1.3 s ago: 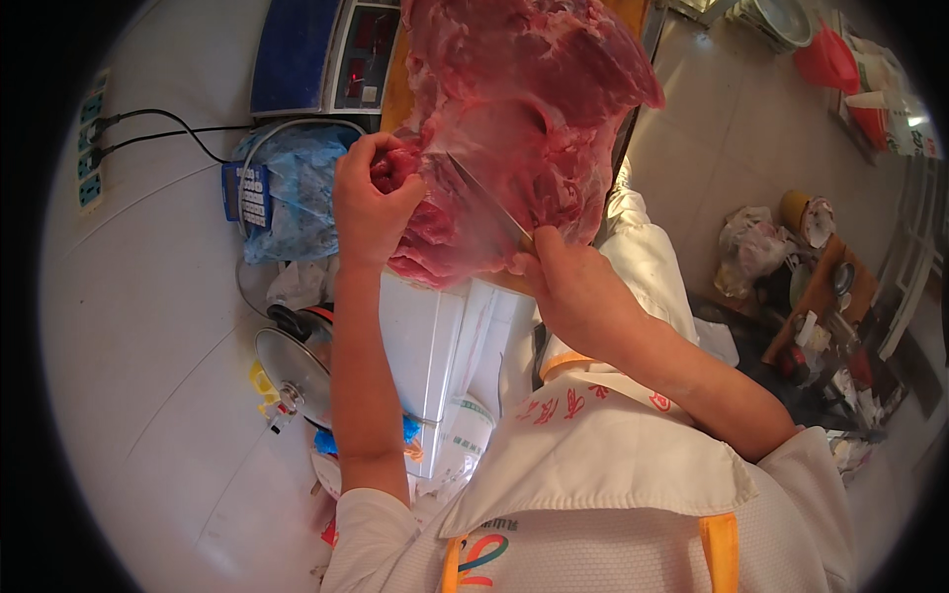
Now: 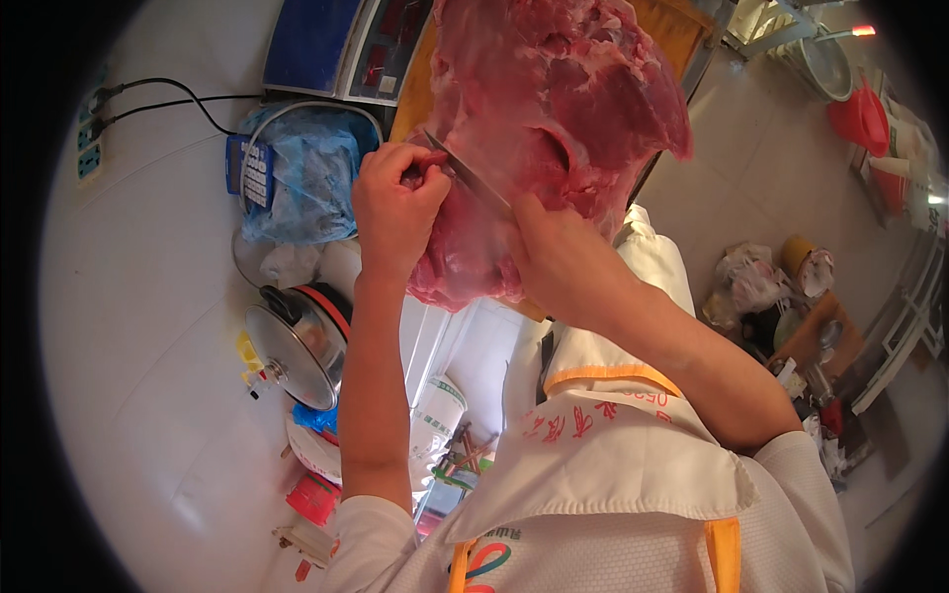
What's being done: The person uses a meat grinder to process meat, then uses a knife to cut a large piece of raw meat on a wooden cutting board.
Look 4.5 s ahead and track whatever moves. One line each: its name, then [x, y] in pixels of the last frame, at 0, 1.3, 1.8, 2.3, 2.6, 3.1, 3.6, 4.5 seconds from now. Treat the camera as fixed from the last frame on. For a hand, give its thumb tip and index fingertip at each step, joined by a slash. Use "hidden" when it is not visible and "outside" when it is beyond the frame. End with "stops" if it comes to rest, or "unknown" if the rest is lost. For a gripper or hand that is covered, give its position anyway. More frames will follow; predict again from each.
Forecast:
boning knife: [479, 185] [510, 252] [512, 255] [537, 278] [532, 283] [524, 320] [528, 326] [484, 257]
large piece of raw meat: [534, 141] [521, 137] [517, 142] [525, 156] [527, 165] stops
left hand: [432, 171]/[428, 159] [410, 215]/[411, 194] [407, 205]/[407, 185] [416, 235]/[430, 229] [411, 232]/[422, 228] [401, 225]/[414, 223] [395, 220]/[409, 219] [413, 238]/[430, 228]
right hand: [513, 238]/[532, 235] [531, 300]/[544, 289] [531, 308]/[546, 298] [555, 324]/[570, 319] [541, 330]/[556, 321] [532, 360]/[548, 351] [541, 368]/[558, 361] [501, 315]/[515, 309]

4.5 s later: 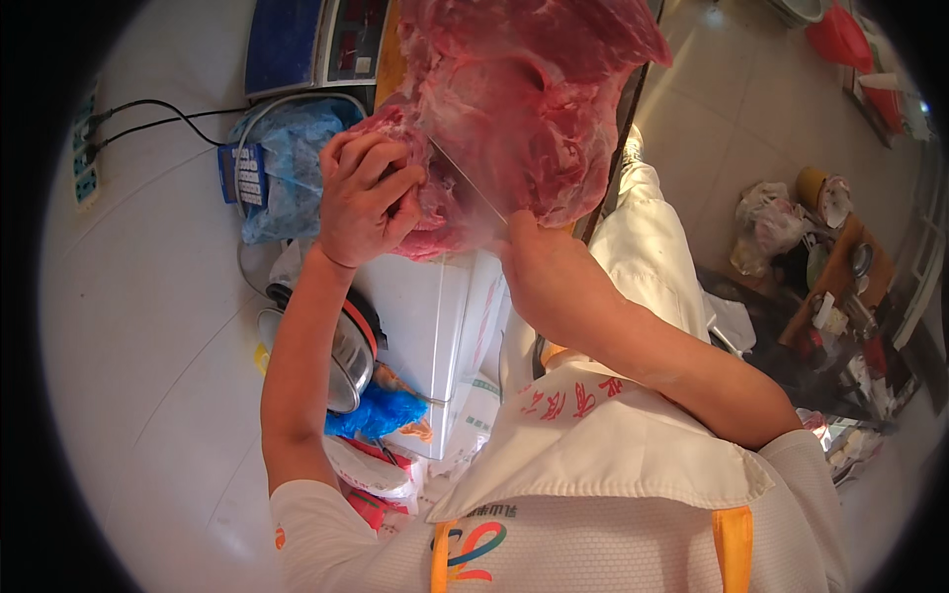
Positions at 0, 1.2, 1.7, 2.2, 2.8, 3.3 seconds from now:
boning knife: [480, 196] [534, 267] [561, 254] [559, 256] [470, 189] [467, 187]
left hand: [405, 192]/[419, 176] [399, 200]/[408, 187] [397, 191]/[406, 179] [428, 152]/[419, 131] [406, 152]/[384, 108] [399, 157]/[378, 114]
right hand: [509, 255]/[524, 248] [561, 306]/[584, 303] [581, 289]/[604, 288] [583, 300]/[606, 298] [488, 251]/[507, 243] [489, 247]/[509, 244]

